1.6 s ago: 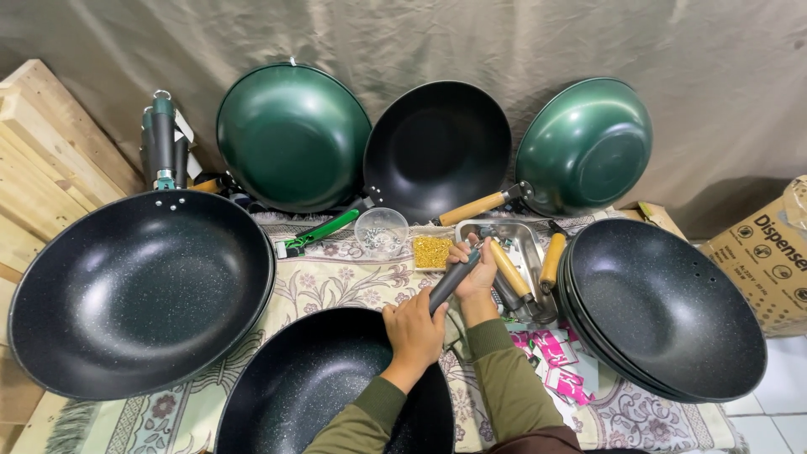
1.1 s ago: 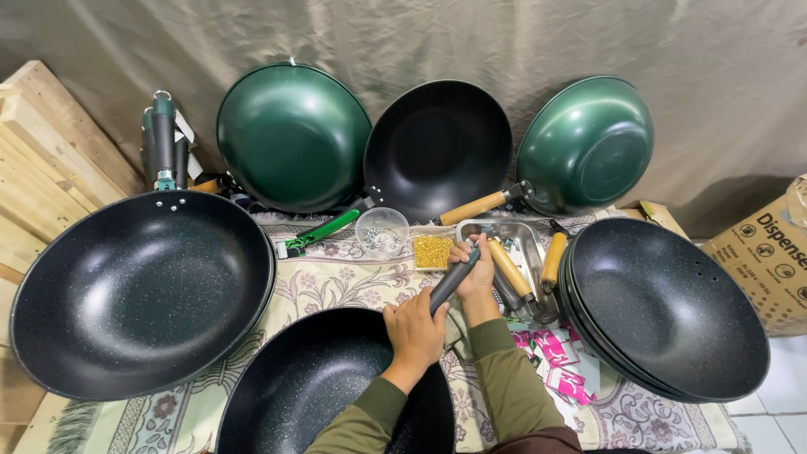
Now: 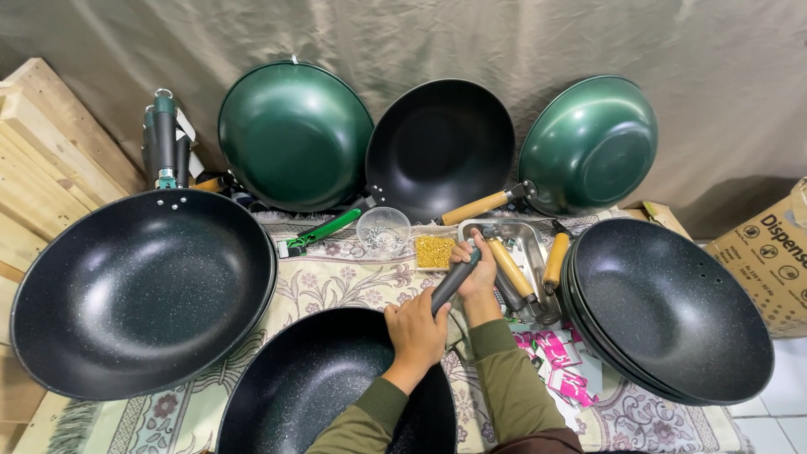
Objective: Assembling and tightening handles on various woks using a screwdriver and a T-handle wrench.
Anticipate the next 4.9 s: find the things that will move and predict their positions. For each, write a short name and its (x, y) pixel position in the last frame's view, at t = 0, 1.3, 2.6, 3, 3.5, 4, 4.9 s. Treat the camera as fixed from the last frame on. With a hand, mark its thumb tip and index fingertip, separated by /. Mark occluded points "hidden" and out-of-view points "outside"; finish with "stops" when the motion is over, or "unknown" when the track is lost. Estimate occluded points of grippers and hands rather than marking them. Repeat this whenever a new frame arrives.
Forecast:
left hand: (450, 304)/(436, 292) (449, 303)/(434, 290) (448, 306)/(433, 295) (449, 307)/(433, 293) (445, 304)/(430, 293) (440, 307)/(426, 298) (435, 306)/(425, 306)
right hand: (482, 235)/(478, 230) (489, 232)/(474, 224) (471, 242)/(482, 249) (474, 233)/(462, 231) (479, 241)/(469, 231) (470, 238)/(466, 228) (470, 231)/(469, 237)

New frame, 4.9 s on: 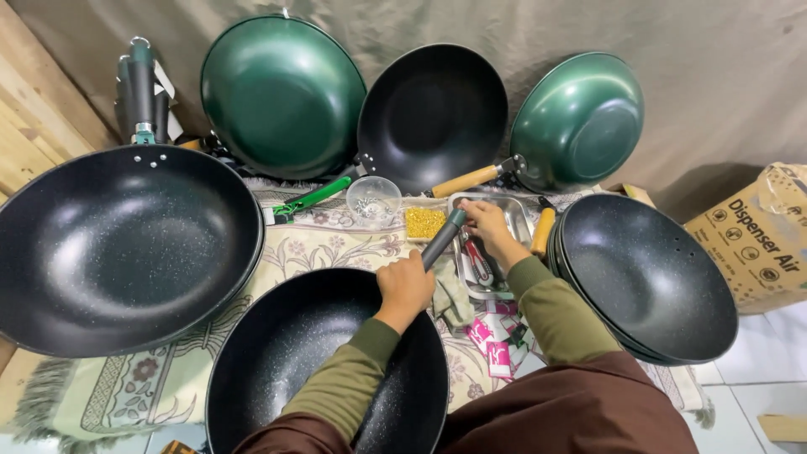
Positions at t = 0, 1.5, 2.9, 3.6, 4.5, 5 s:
right hand: (461, 197)/(460, 204) (461, 201)/(468, 210) (475, 193)/(456, 196) (476, 206)/(471, 196) (465, 197)/(467, 201) (463, 202)/(466, 204)

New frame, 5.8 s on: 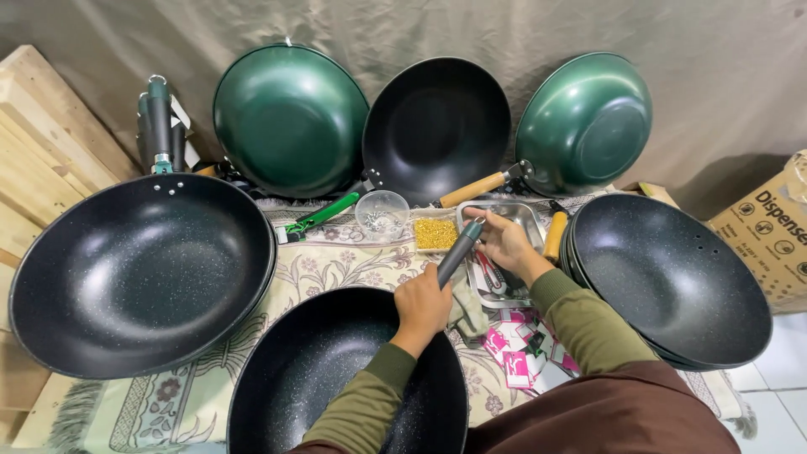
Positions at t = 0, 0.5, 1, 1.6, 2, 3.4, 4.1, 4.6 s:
right hand: (487, 207)/(467, 208) (477, 206)/(478, 220) (470, 212)/(479, 225) (486, 208)/(468, 213) (473, 209)/(480, 224) (471, 215)/(475, 227) (480, 209)/(468, 215) (499, 204)/(474, 202)

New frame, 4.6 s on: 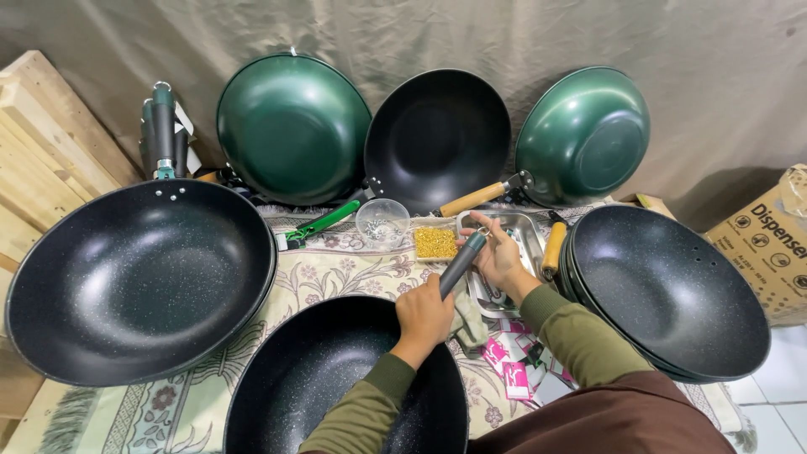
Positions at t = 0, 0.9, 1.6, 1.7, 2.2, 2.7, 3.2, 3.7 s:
right hand: (499, 214)/(474, 211) (496, 220)/(476, 224) (491, 218)/(473, 222) (491, 217)/(471, 219) (484, 214)/(477, 228) (477, 215)/(481, 231) stops

